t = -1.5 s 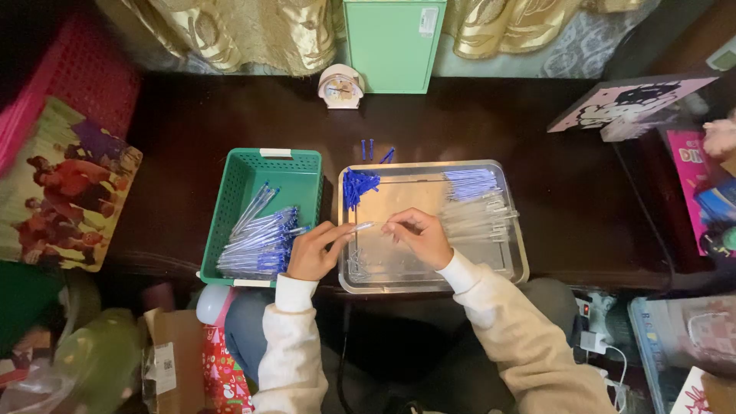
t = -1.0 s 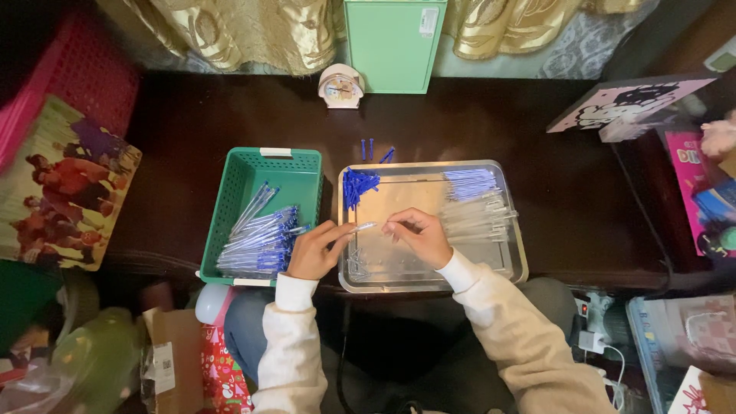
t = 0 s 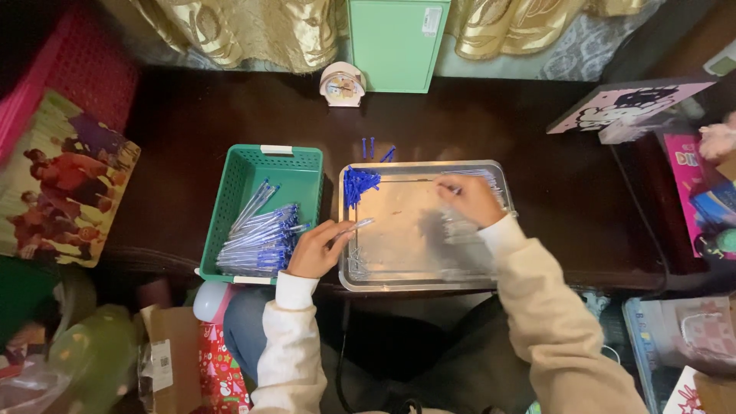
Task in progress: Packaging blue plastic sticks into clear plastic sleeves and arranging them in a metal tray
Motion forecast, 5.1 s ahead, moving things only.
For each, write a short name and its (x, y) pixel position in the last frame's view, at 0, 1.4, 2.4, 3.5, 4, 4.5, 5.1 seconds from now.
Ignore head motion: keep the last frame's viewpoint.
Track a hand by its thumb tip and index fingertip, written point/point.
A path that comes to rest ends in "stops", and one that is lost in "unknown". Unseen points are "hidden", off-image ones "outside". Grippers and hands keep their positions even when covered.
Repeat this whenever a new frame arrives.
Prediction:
thin blue-and-white pen refill: hidden (468, 175) (469, 181) (400, 223) (395, 222) (386, 224) (356, 230)
right hand: (439, 188)/(435, 181) (478, 185)/(478, 183) (465, 187)/(465, 179) (410, 224)/(402, 221) (406, 224)/(398, 221) (402, 224)/(396, 201) (404, 208)/(396, 191)

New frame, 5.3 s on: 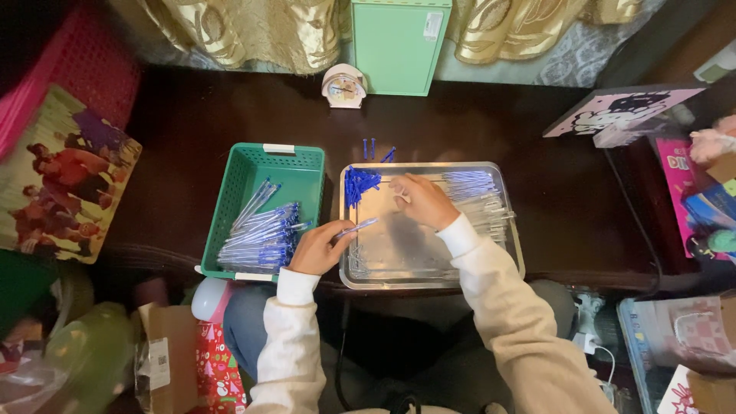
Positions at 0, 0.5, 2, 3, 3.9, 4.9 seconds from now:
short blue plastic stick: hidden hidden (380, 178) (402, 219) (394, 225) (380, 232)
right hand: (399, 199)/(394, 187) (385, 189)/(381, 182) (388, 183)/(384, 180) (416, 220)/(409, 218) (410, 223)/(404, 222) (394, 229)/(389, 229)

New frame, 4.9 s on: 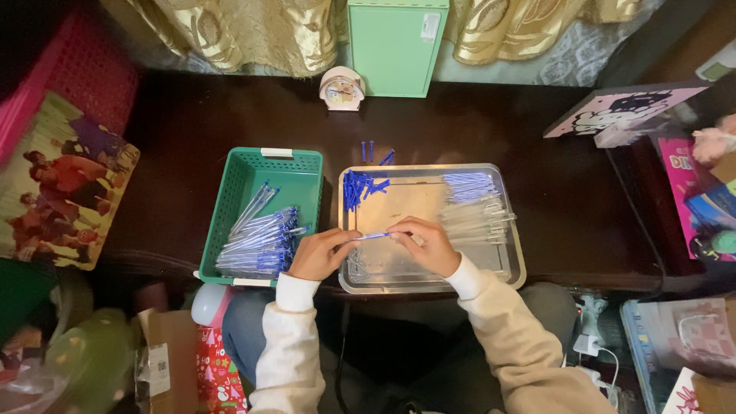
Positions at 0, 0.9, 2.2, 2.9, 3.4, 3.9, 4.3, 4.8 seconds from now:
clear plastic pen barrel: (360, 238) (359, 238) (273, 234) stops
short blue plastic stick: (378, 235) (370, 238) (294, 230) stops
clear plastic pen barrel: hidden hidden hidden (475, 241) (475, 241) (479, 241) (479, 242) (456, 251)
left hand: (356, 243)/(363, 235) (358, 243)/(362, 237) (251, 253)/(262, 238) (340, 224)/(349, 218) (470, 256)/(472, 243) (467, 250)/(468, 249) (469, 252)/(471, 252) (442, 261)/(442, 253)
right hand: (392, 232)/(387, 232) (383, 240)/(377, 236) (431, 214)/(428, 211) (492, 191)/(492, 185) (498, 190)/(499, 186) (502, 189)/(503, 184) (505, 188)/(505, 184) (488, 193)/(488, 189)

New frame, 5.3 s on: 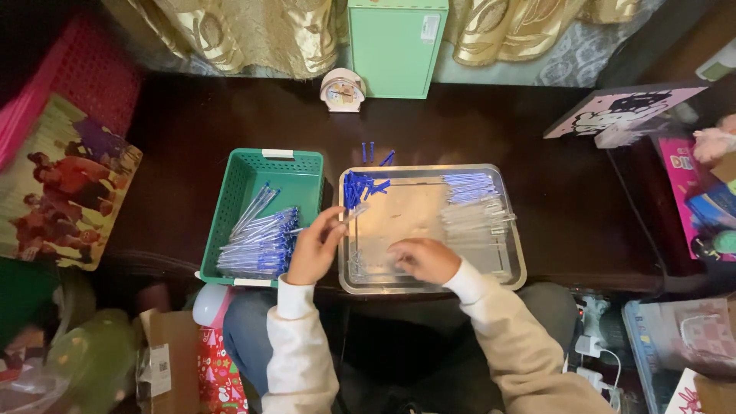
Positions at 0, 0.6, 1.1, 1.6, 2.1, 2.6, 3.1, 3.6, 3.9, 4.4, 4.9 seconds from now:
left hand: (342, 228)/(345, 210) (343, 227)/(342, 220) (345, 229)/(342, 223) (345, 230)/(344, 224) (347, 231)/(345, 226) stops
right hand: (400, 264)/(392, 253) (378, 282)/(376, 273) (372, 279)/(370, 266) (371, 279)/(370, 272) (370, 277)/(370, 271) (370, 281)/(372, 273) (371, 281)/(373, 272) (373, 280)/(374, 276) (373, 280)/(368, 274) stops

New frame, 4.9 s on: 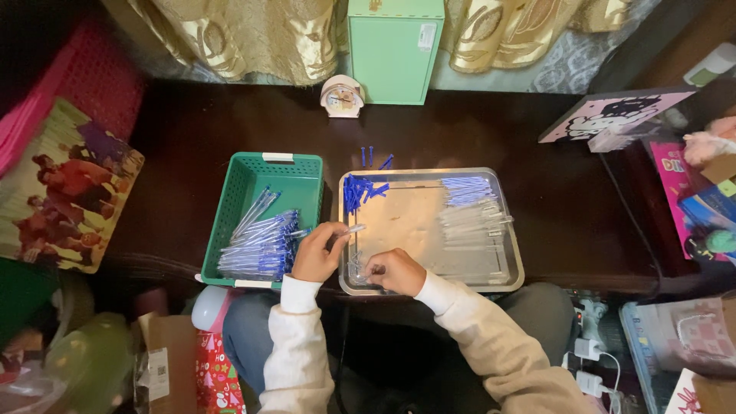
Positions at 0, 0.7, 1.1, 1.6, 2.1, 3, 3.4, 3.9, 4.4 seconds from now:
clear plastic pen barrel: (344, 232) (345, 232) (346, 233) (355, 239) stops
small clear pen tip: (366, 274) (371, 273) (366, 274) (377, 233) stops
left hand: (348, 237)/(347, 231) (349, 237)/(349, 231) (350, 239)/(352, 233) (360, 247)/(365, 234) stops
right hand: (369, 280)/(366, 276) (372, 283)/(372, 279) (368, 280)/(367, 276) (392, 234)/(380, 234) (382, 244)/(376, 236) (383, 238)/(372, 223) (403, 223)/(391, 205) (485, 187)/(482, 179) (481, 189)/(476, 187)

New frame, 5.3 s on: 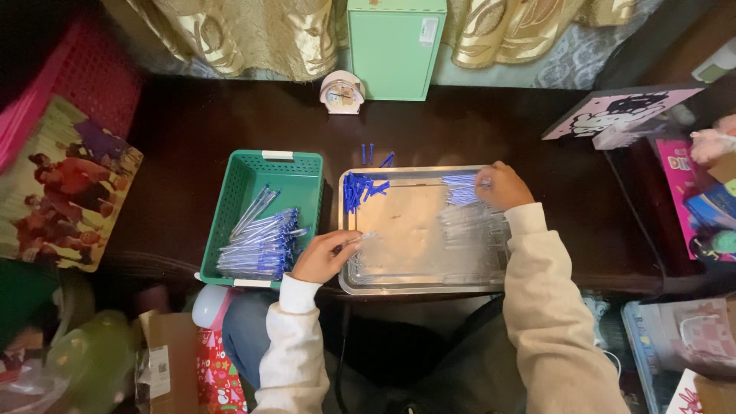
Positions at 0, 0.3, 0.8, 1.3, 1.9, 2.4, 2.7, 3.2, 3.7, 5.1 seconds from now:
thin blue-and-white pen refill: (466, 184) (438, 188) (413, 218) (406, 220) (395, 223) (360, 232) stops
short blue plastic stick: hidden hidden hidden hidden hidden hidden hidden (378, 176) (381, 177) (393, 220)
right hand: (477, 190)/(476, 186) (454, 197)/(449, 190) (429, 221)/(424, 217) (425, 221)/(419, 217) (412, 224)/(408, 214) (411, 215)/(408, 207) (394, 195)/(387, 185) (390, 187)/(385, 181) (391, 189)/(387, 184) (404, 221)/(398, 217)

